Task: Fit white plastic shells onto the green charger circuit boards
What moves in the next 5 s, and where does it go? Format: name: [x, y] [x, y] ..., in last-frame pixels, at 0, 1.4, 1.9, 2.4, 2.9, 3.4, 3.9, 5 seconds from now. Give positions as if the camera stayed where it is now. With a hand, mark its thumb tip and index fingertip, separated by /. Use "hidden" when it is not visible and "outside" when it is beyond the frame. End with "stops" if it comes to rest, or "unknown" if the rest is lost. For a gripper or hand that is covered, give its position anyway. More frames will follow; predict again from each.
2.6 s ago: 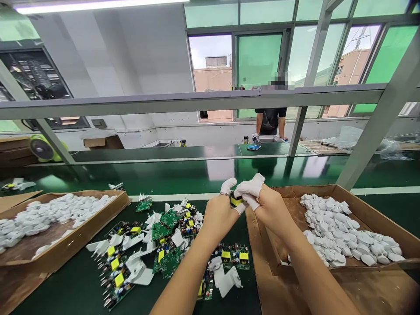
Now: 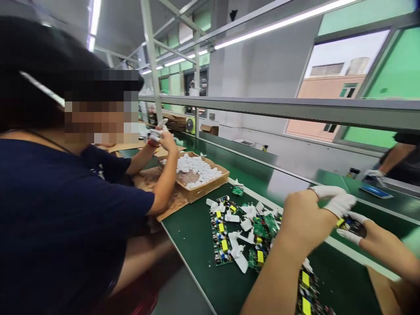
green charger circuit board with white plug: [348, 225] outside stops
green charger circuit board with white plug: hidden [266, 223] [281, 215] [375, 239] outside outside outside outside
right hand: [343, 227]/[344, 217] outside outside outside outside outside outside outside

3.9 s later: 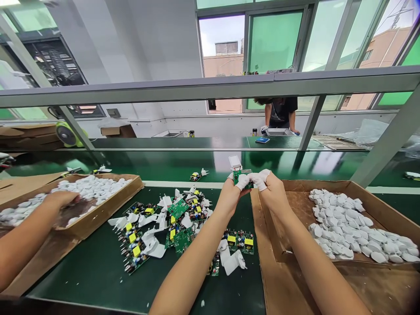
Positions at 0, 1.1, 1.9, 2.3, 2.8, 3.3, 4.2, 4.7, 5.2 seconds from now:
left hand: [250, 175]/[248, 172] [240, 173]/[249, 170] [254, 177]/[255, 169] [251, 176]/[255, 174] [254, 180]/[259, 176] [251, 178]/[256, 175] [252, 176]/[253, 172] [239, 174]/[241, 171] [240, 175]/[242, 172]
right hand: [253, 176]/[249, 181] [245, 182]/[245, 168] [257, 175]/[244, 167] [255, 179]/[242, 173] [259, 174]/[246, 172] [257, 174]/[245, 171] [246, 190]/[244, 175] [308, 198]/[312, 195] unknown

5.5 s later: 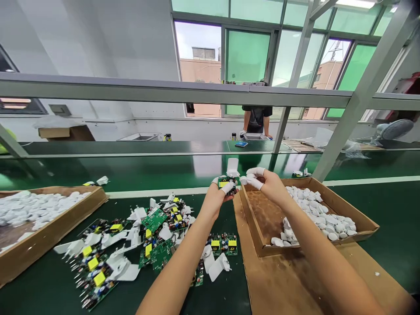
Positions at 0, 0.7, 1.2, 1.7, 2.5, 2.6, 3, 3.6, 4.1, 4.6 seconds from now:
green charger circuit board with white plug: [228, 184] [230, 183] [220, 179] [214, 176] [226, 174] [226, 174] [228, 173] [211, 171] [205, 178] [205, 178]
small white oval piece: hidden hidden hidden [244, 239] [244, 239] [244, 239] [244, 239] [244, 239] [241, 240] [246, 175]
left hand: [233, 183]/[230, 178] [239, 190]/[235, 174] [224, 175]/[221, 173] [215, 171]/[215, 170] [226, 179]/[227, 176] [226, 182]/[227, 178] [225, 173]/[232, 178] [127, 161]/[144, 161] [218, 218]/[224, 208] [250, 201]/[251, 204]
right hand: [246, 178]/[247, 175] [238, 184]/[232, 179] [246, 200]/[242, 201] [225, 190]/[225, 167] [230, 182]/[228, 163] [229, 183]/[228, 163] [230, 184]/[232, 163] [221, 178]/[225, 168] [249, 246]/[247, 244] [250, 179]/[248, 176]

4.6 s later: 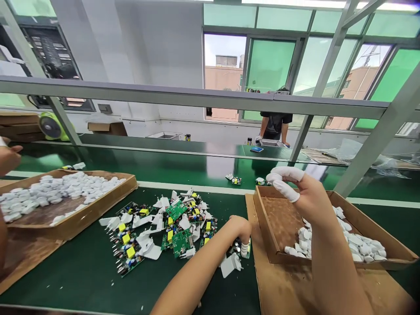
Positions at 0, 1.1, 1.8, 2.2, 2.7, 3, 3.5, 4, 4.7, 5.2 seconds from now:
green charger circuit board with white plug: [234, 248] [235, 183] [237, 183] [242, 186] [208, 162] [215, 172] [235, 179] [243, 183] [243, 180] [241, 180]
green charger circuit board with white plug: [245, 250] [252, 182] [258, 182] [262, 183] [232, 225] [234, 236] stops
small white oval piece: [270, 178] hidden [269, 200] [270, 203] [263, 194] [259, 189] [254, 182] [253, 182] hidden hidden
left hand: [266, 206]/[266, 209] [243, 176]/[240, 175] [242, 174]/[241, 173] [238, 172]/[244, 176] [198, 162]/[208, 152] [208, 164]/[220, 161] [235, 174]/[236, 171] [244, 177]/[247, 173] [253, 180]/[248, 170] [251, 177]/[247, 170]
right hand: [273, 182]/[270, 180] [251, 182]/[255, 188] [258, 186]/[260, 188] [264, 186]/[259, 186] [235, 229]/[235, 227] [235, 198]/[237, 206] [253, 185]/[254, 175] [254, 185]/[256, 169] [256, 192]/[259, 174] [250, 193]/[252, 173]

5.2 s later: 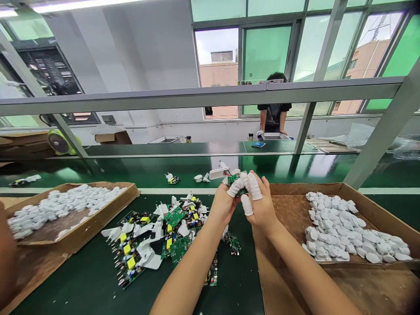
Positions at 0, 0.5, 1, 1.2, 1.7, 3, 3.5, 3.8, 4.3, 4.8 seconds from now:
green charger circuit board with white plug: [236, 182] [230, 182] [232, 185] [234, 184] [243, 193] [245, 191] [246, 191] [251, 195] [246, 191] [242, 190]
left hand: [244, 179]/[241, 171] [235, 178]/[229, 171] [233, 179]/[231, 174] [232, 179]/[235, 176] [241, 188]/[249, 177] [251, 194]/[253, 178] [267, 200]/[258, 175] [239, 187]/[257, 175] [240, 188]/[248, 174] [258, 203]/[253, 174]
right hand: [245, 196]/[245, 174] [242, 192]/[241, 175] [236, 198]/[238, 178] [238, 197]/[240, 178] [246, 191]/[238, 191] [257, 180]/[246, 191] [255, 180]/[254, 196] [247, 192]/[250, 196] [252, 188]/[240, 188] [256, 181]/[242, 187]

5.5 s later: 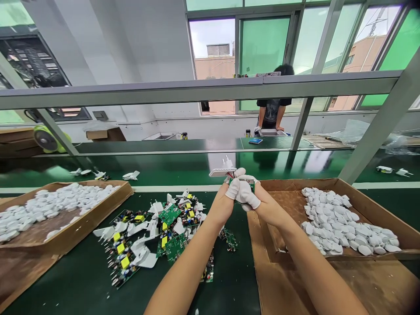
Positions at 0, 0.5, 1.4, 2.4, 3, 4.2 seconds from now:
green charger circuit board with white plug: [236, 184] [231, 179] [221, 174] [240, 189] [241, 178] [240, 177]
left hand: [238, 178]/[244, 170] [233, 172]/[235, 173] [228, 171]/[224, 168] [249, 191]/[242, 172] [228, 169]/[234, 170] [224, 172]/[231, 171]
right hand: [238, 191]/[233, 181] [232, 192]/[234, 179] [297, 180]/[300, 180] [251, 187]/[239, 178] [241, 189]/[248, 163] [240, 185]/[240, 164]

